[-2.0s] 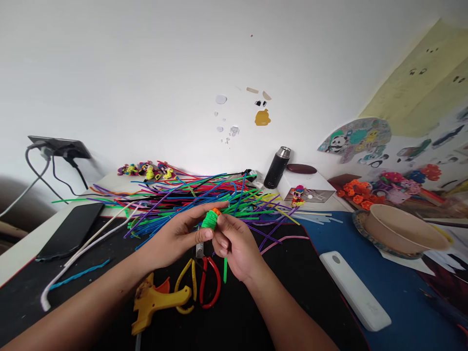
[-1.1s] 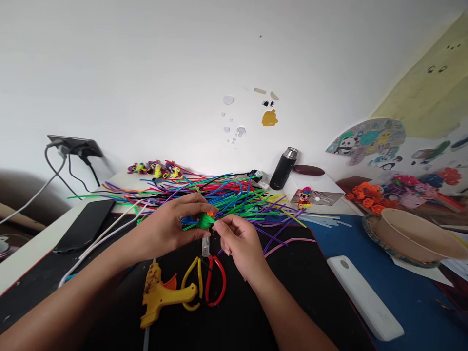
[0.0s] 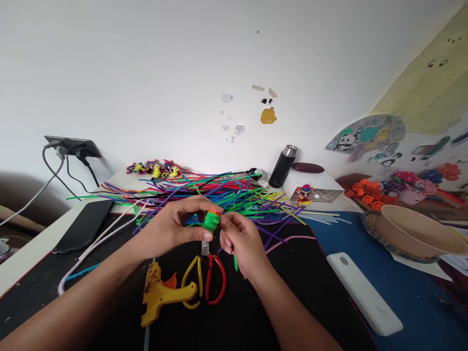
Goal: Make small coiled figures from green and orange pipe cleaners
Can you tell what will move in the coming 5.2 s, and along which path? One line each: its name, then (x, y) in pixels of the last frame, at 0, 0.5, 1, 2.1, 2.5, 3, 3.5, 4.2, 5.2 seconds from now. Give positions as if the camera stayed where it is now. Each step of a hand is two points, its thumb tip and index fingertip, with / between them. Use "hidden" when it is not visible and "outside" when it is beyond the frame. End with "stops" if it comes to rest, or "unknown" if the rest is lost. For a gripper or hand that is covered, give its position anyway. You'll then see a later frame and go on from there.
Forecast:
left hand: (214, 235)/(220, 215) (216, 238)/(228, 214) (220, 237)/(228, 217) (212, 228)/(214, 215) (210, 232)/(216, 216) (214, 239)/(223, 212) (219, 231)/(231, 213) (219, 234)/(224, 220) (212, 231)/(216, 215)

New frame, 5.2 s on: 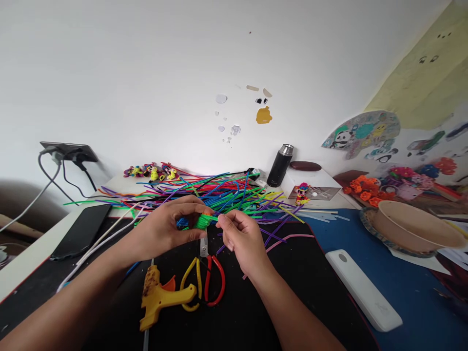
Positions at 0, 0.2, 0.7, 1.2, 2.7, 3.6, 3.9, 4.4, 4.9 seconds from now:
green and orange coiled pipe cleaner figure: (203, 221) (203, 221) (208, 225) (214, 223) (207, 218) (208, 224) (211, 227) (218, 221) (213, 227)
left hand: (209, 232)/(213, 216) (208, 232)/(213, 216) (210, 239)/(218, 216) (214, 233)/(224, 209) (209, 229)/(215, 211) (209, 238)/(217, 213) (209, 241)/(221, 213) (216, 241)/(224, 207) (218, 236)/(225, 212)
right hand: (218, 212)/(221, 228) (218, 213)/(221, 229) (217, 216)/(221, 231) (224, 215)/(219, 233) (219, 212)/(219, 227) (218, 214)/(219, 230) (220, 218)/(210, 229) (223, 209)/(232, 231) (217, 215)/(221, 229)

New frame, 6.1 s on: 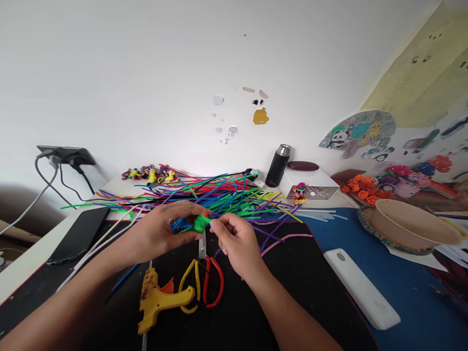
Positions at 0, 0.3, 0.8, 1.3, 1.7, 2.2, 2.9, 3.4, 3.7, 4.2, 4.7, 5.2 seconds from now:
green and orange coiled pipe cleaner figure: (200, 223) (200, 223) (200, 225) (207, 230) (212, 228) (209, 230) (213, 226) (209, 233) (208, 233) (199, 224) (200, 222) (200, 220)
left hand: (204, 233)/(210, 218) (201, 233)/(211, 218) (200, 238)/(209, 218) (204, 243)/(218, 222) (209, 239)/(224, 216) (215, 244)/(223, 221) (213, 239)/(224, 205) (213, 244)/(222, 220) (210, 240)/(220, 223) (203, 232)/(207, 218) stops
right hand: (210, 218)/(213, 233) (212, 217)/(214, 233) (213, 217)/(216, 233) (218, 219)/(211, 232) (223, 216)/(214, 229) (217, 215)/(219, 230) (224, 214)/(209, 232) (212, 223)/(213, 234) (210, 223)/(214, 233) (210, 218)/(212, 235) (215, 214)/(215, 231) (217, 213)/(215, 230)

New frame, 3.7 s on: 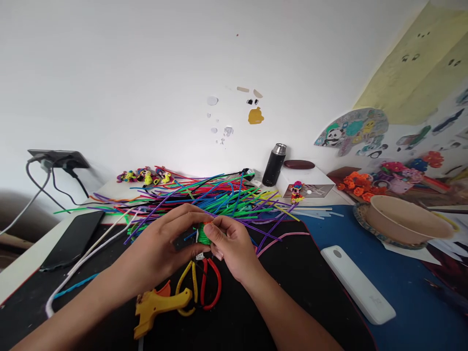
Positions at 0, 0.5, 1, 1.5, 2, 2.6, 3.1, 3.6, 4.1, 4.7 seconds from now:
green and orange coiled pipe cleaner figure: (203, 234) (194, 225) (195, 223) (195, 221) (196, 221) (203, 230) (210, 225) stops
left hand: (205, 241)/(215, 224) (198, 233)/(203, 219) (200, 231)/(204, 218) (200, 230)/(203, 215) (200, 232)/(204, 215) (203, 244)/(210, 217) (208, 238)/(216, 211) (212, 235)/(218, 215) (212, 235)/(216, 218) (211, 233)/(215, 219)
right hand: (205, 224)/(210, 234) (205, 219)/(208, 236) (210, 215)/(211, 232) (212, 213)/(211, 231) (213, 213)/(213, 231) (215, 216)/(210, 234) (221, 212)/(209, 230) stops

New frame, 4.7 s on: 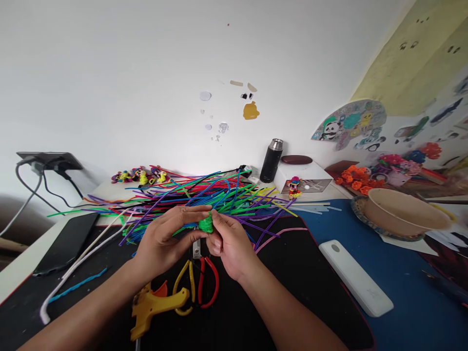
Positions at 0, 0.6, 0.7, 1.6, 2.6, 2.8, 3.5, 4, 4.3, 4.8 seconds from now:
green and orange coiled pipe cleaner figure: (206, 224) (206, 221) (206, 220) (194, 225) (194, 224) (193, 225) (196, 231) (203, 224) (206, 219) (200, 224)
left hand: (205, 232)/(209, 218) (208, 233)/(208, 209) (208, 235)/(204, 201) (195, 233)/(203, 217) (195, 234)/(201, 218) (196, 235)/(202, 218) (193, 240)/(202, 219) (199, 234)/(208, 215) (201, 234)/(204, 208) (203, 234)/(208, 216)
right hand: (212, 208)/(209, 227) (212, 208)/(212, 228) (213, 208)/(213, 230) (203, 214)/(205, 230) (203, 216)/(212, 235) (201, 218)/(211, 237) (205, 221)/(201, 242) (210, 215)/(205, 233) (209, 213)/(211, 224) (202, 217)/(208, 228)

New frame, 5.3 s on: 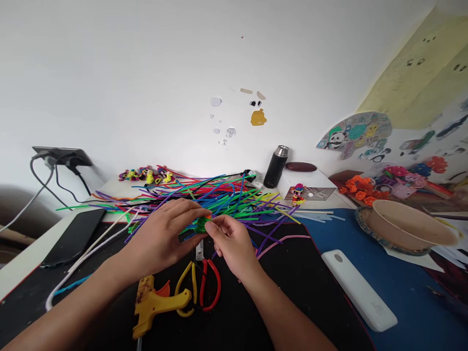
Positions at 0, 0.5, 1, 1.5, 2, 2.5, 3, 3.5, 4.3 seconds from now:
green and orange coiled pipe cleaner figure: (200, 225) (201, 225) (202, 224) (203, 225) (204, 229) (207, 230) (211, 226) stops
left hand: (204, 229)/(211, 216) (204, 229)/(212, 218) (204, 228)/(213, 219) (204, 233)/(210, 218) (206, 240)/(214, 223) (207, 235)/(222, 220) (212, 232)/(212, 219) (214, 234)/(215, 216) (220, 235)/(215, 218)
right hand: (204, 220)/(209, 230) (205, 221)/(212, 235) (210, 216)/(215, 231) (211, 216)/(217, 230) (212, 218)/(218, 231) (210, 223)/(206, 233) (217, 214)/(217, 233) stops

